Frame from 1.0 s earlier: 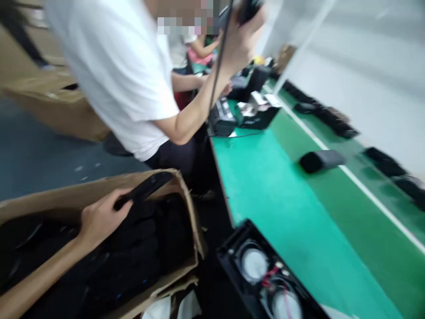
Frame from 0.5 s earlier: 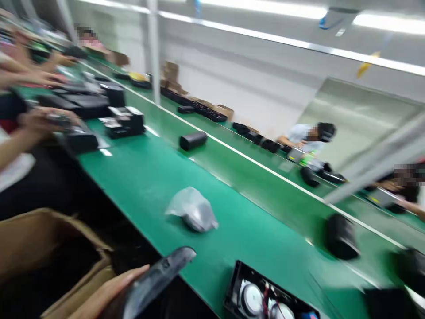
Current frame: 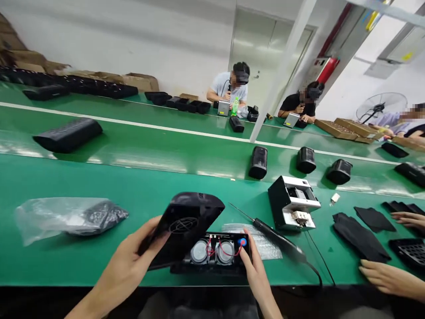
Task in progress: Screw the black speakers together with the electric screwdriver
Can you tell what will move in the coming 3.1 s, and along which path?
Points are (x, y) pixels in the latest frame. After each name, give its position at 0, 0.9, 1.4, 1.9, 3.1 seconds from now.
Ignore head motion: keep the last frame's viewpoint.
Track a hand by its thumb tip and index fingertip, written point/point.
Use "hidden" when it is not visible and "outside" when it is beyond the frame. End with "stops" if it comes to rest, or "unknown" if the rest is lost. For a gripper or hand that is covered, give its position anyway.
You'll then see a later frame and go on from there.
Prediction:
black speaker back cover: (183, 228) (218, 258) (215, 257) (217, 254) (215, 253)
black speaker body with front grille: (107, 255) (213, 266) (220, 265) (223, 263) (217, 259)
left hand: (171, 232)/(177, 216) (199, 269)/(223, 249) (192, 271)/(215, 248) (189, 266)/(218, 248) (189, 263)/(219, 242)

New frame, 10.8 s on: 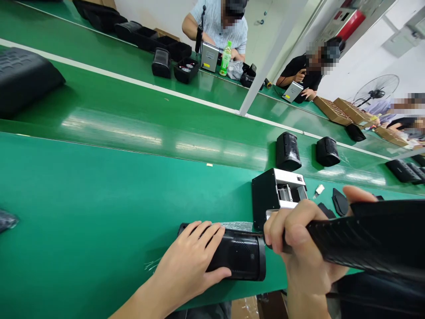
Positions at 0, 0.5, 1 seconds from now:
black electric screwdriver: (359, 237) outside outside
left hand: (229, 268)/(223, 229) (230, 273)/(224, 230) (230, 258)/(224, 227)

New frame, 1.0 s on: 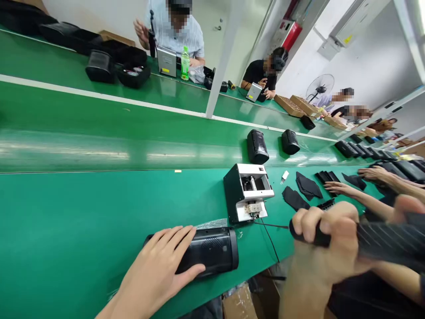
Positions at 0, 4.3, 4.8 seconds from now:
black speaker body with front grille: (193, 253) (188, 265) (191, 262)
left hand: (203, 262)/(197, 232) (173, 285)/(169, 229) (170, 291)/(167, 229)

